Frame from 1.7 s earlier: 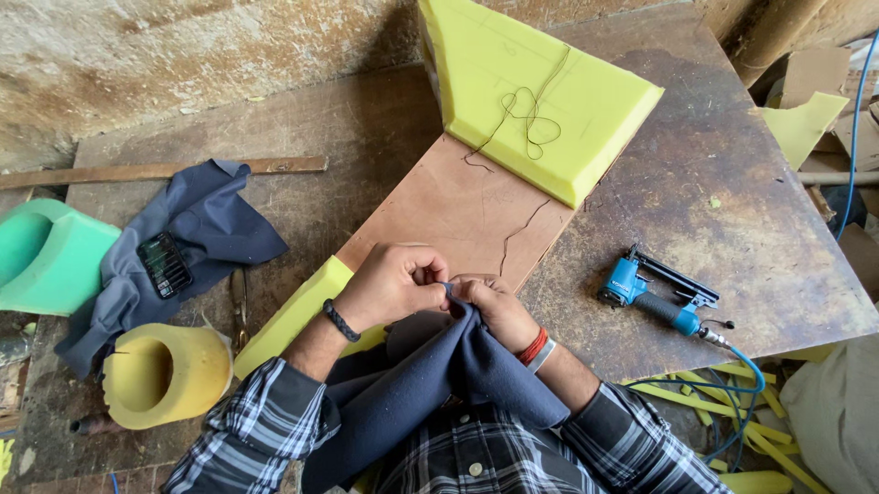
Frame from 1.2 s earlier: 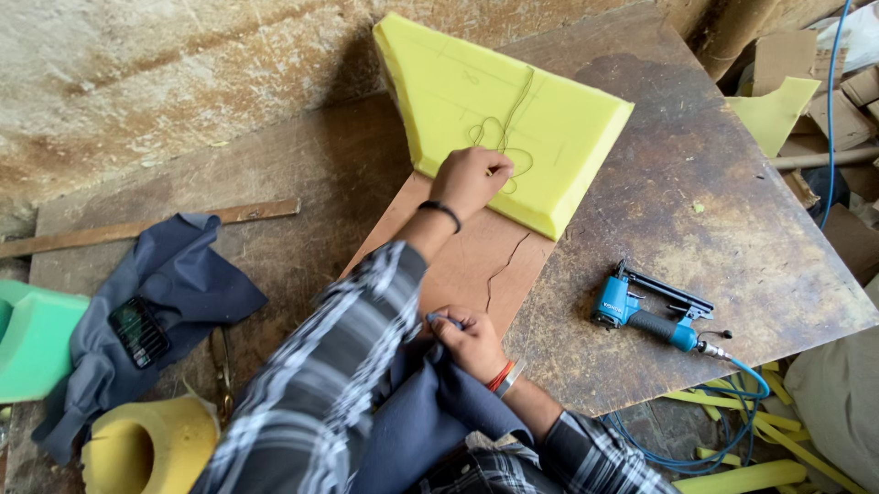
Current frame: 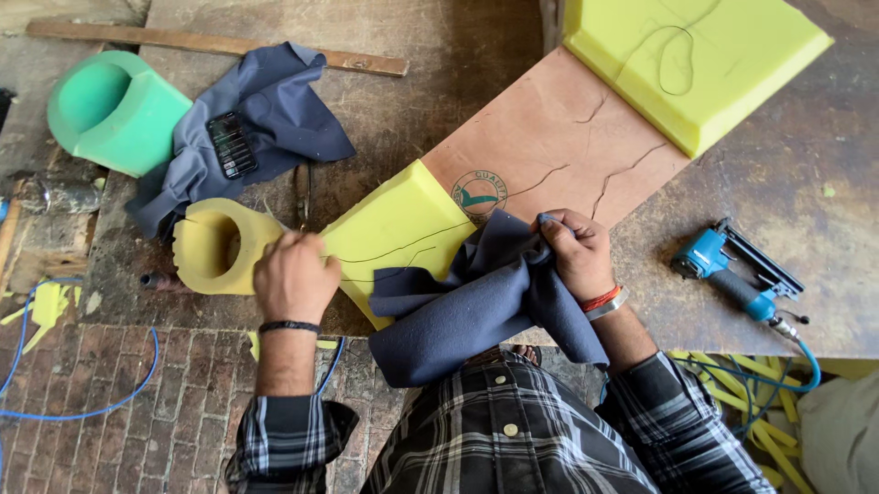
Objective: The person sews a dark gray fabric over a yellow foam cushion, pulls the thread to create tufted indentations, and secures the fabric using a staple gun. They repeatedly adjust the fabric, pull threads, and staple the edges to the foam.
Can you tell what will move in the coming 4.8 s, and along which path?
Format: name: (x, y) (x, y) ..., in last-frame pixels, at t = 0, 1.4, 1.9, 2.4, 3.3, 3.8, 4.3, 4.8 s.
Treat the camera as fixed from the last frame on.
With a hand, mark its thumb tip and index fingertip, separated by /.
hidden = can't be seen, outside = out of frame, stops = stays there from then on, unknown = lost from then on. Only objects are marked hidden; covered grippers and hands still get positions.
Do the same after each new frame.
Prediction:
large dark gray tufted fabric: (481, 295) (476, 307) (476, 313) (466, 316) (472, 342) (471, 323) (466, 321) (487, 329)
length of dark thread: (398, 250) hidden hidden hidden (476, 283) (373, 367) (461, 296) (457, 269)
right hand: (549, 223)/(536, 230) (539, 246)/(526, 253) (534, 249)/(521, 255) (523, 250)/(511, 257) (506, 272)/(497, 278) (502, 265)/(494, 267) (480, 300)/(488, 298) (512, 259)/(510, 248)

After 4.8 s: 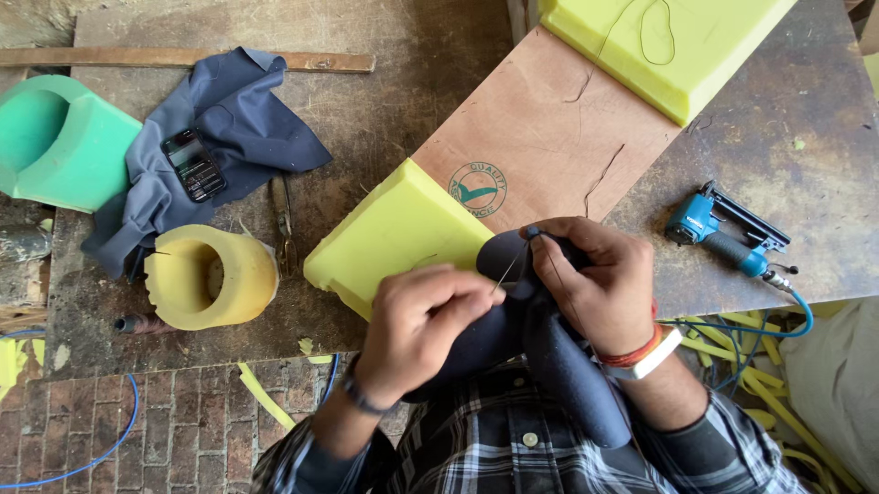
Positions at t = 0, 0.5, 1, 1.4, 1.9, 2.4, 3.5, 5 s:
large dark gray tufted fabric: (522, 322) (484, 326) (468, 297) (513, 330) (510, 332) (487, 338) (484, 325) (460, 301)
length of dark thread: (512, 266) (558, 318) (550, 301) (524, 268) (520, 258) (485, 254) (518, 274) (445, 225)
left hand: (488, 293)/(491, 293) outside (630, 397)/(641, 337) (520, 267)/(517, 222) (505, 271)/(492, 255) (464, 224)/(448, 213) (410, 225)/(428, 247) (285, 254)/(319, 281)
right hand: (538, 246)/(533, 234) (513, 226)/(509, 218) (500, 216)/(494, 211) (489, 221)/(486, 217) (488, 224)/(482, 222) (475, 256)/(472, 247) (496, 234)/(499, 226) (597, 153)/(584, 194)

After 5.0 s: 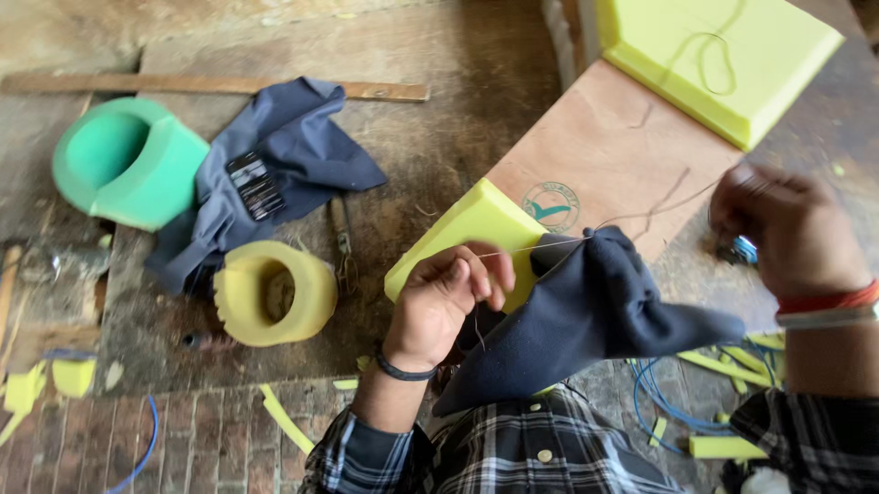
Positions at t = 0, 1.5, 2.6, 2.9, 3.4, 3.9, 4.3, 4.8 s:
large dark gray tufted fabric: (584, 313) (610, 331) (553, 332) (545, 354) (545, 354) (545, 354) (545, 354) (612, 310)
length of dark thread: (591, 236) (656, 285) (564, 219) (541, 284) (551, 297) (556, 303) (609, 262) (684, 203)
left hand: (449, 262)/(474, 288) (619, 304)/(649, 293) (296, 206)/(286, 182) (258, 197)/(255, 164) (265, 195)/(269, 167) (270, 188)/(264, 171) (392, 278)/(404, 260) (555, 355)/(546, 328)
right hand: (730, 170)/(715, 208) (742, 273)/(707, 294) (548, 146)/(537, 170) (518, 180)/(513, 199) (532, 186)/(526, 207) (538, 189)/(530, 209) (557, 159)/(546, 183) (760, 172)/(753, 176)

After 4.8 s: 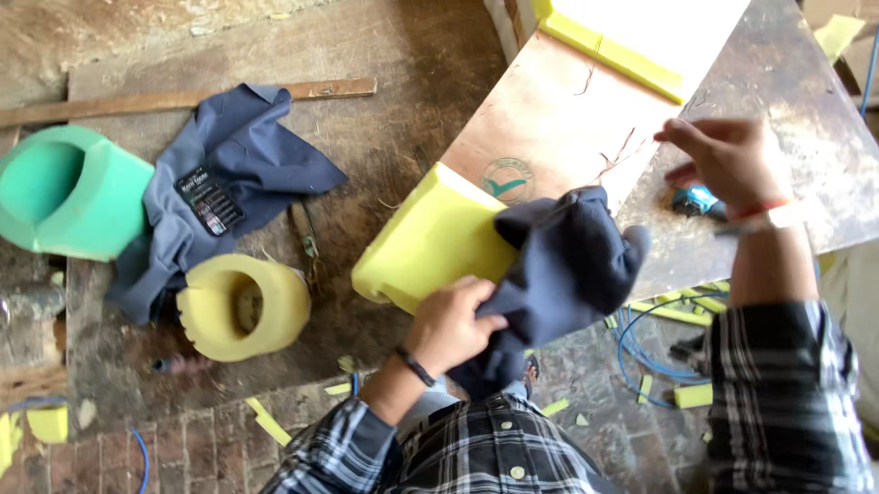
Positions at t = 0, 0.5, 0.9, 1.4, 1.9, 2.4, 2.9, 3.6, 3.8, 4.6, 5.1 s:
large dark gray tufted fabric: (563, 274) (542, 197) (506, 177) (526, 201) (547, 208) (532, 146) (706, 74) (523, 190) (520, 199) (482, 194) (491, 199)
crumpled blue-gray fabric scrap: (227, 182) (227, 182) (227, 182) (230, 175) (245, 161) stops
plywood furniture frame with yellow foam pads: (556, 130) (556, 130) (556, 130) (556, 130) (556, 130) (535, 190) (567, 127) (548, 139) stops
length of dark thread: (618, 162) hidden hidden hidden hidden hidden hidden (509, 138) stops
left hand: (504, 322)/(492, 298) (572, 300)/(557, 255) (273, 274)/(267, 255) (154, 268)/(144, 261) (212, 135)/(218, 142) (370, 261)/(362, 161) (453, 122)/(454, 119) (497, 320)/(485, 295) (486, 347)/(480, 333) (337, 206)/(315, 204) (320, 209)/(311, 201)
right hand: (673, 120)/(670, 126) (564, 259)/(552, 217) (478, 251)/(459, 194) (498, 230)/(495, 204) (499, 242)/(502, 217) (486, 162)/(472, 135) (693, 76)/(682, 46) (587, 244)/(570, 217) (565, 282)/(564, 277) (435, 120)/(428, 105) (471, 306)/(460, 287)

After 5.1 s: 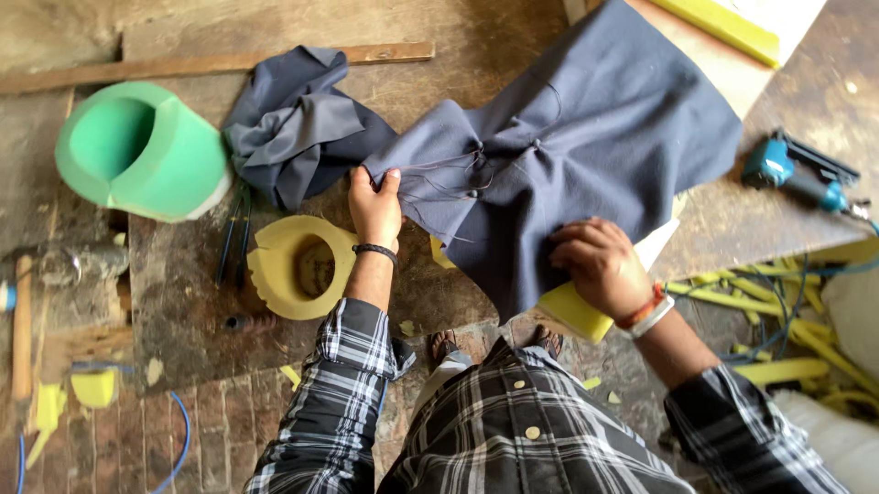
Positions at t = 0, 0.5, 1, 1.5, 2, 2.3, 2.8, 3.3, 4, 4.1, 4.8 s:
large dark gray tufted fabric: (563, 165) (565, 170) (578, 173) (578, 173) (578, 173) (578, 173) (578, 173) (574, 171) (572, 178) (578, 183) (585, 186)
left hand: (396, 169)/(386, 161) (394, 172)/(379, 164) (315, 232)/(313, 231) (319, 237)/(321, 236) (331, 242)/(333, 240) (484, 278)/(485, 281) (598, 316)/(576, 318) (644, 321)/(611, 281) (664, 299)/(654, 280) (602, 238)/(596, 226) (590, 223)/(588, 212)
right hand: (555, 269)/(548, 248) (570, 285)/(564, 276) (553, 295)/(543, 283) (458, 305)/(450, 295) (468, 290)/(465, 275) (502, 292)/(493, 283) (605, 322)/(597, 315) (644, 280)/(639, 285) (573, 225)/(554, 229) (573, 220)/(553, 223) (586, 213)/(563, 213)

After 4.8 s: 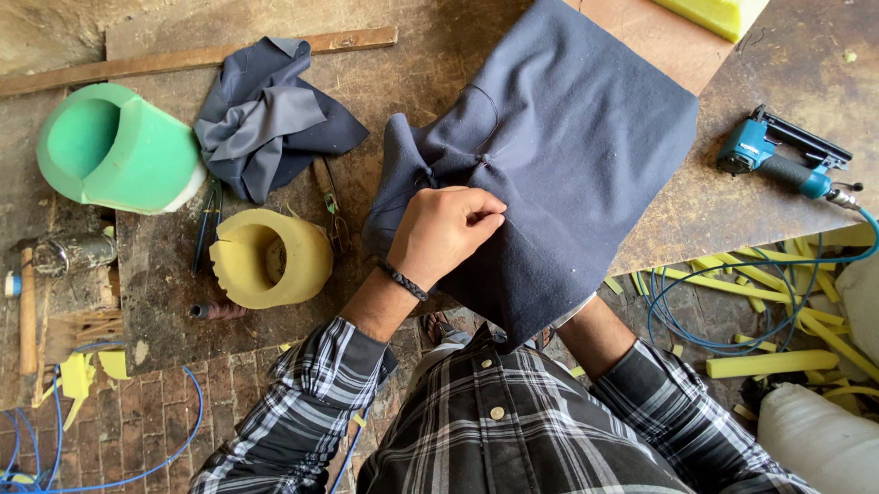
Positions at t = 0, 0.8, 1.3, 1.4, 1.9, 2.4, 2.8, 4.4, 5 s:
large dark gray tufted fabric: (543, 172) (536, 167) (555, 217) (540, 209) (513, 219) (515, 224) (519, 215) (521, 196) (544, 170)
length of dark thread: hidden outside outside outside outside outside outside (696, 72) (562, 124)
left hand: (500, 216)/(499, 205) (515, 235)/(511, 223) (605, 111)/(601, 102) (612, 103)/(609, 96) (595, 26)/(601, 23) (614, 35)/(609, 30) (598, 39)/(596, 35) (829, 298)/(815, 293) (585, 156)/(583, 150)
right hand: (516, 203)/(495, 203) (506, 284)/(501, 207) (622, 114)/(596, 139) (616, 116)/(603, 138) (577, 138)/(567, 153) (584, 137)/(572, 152) (583, 137)/(571, 153) (595, 129)/(583, 143) (607, 148)/(610, 156)

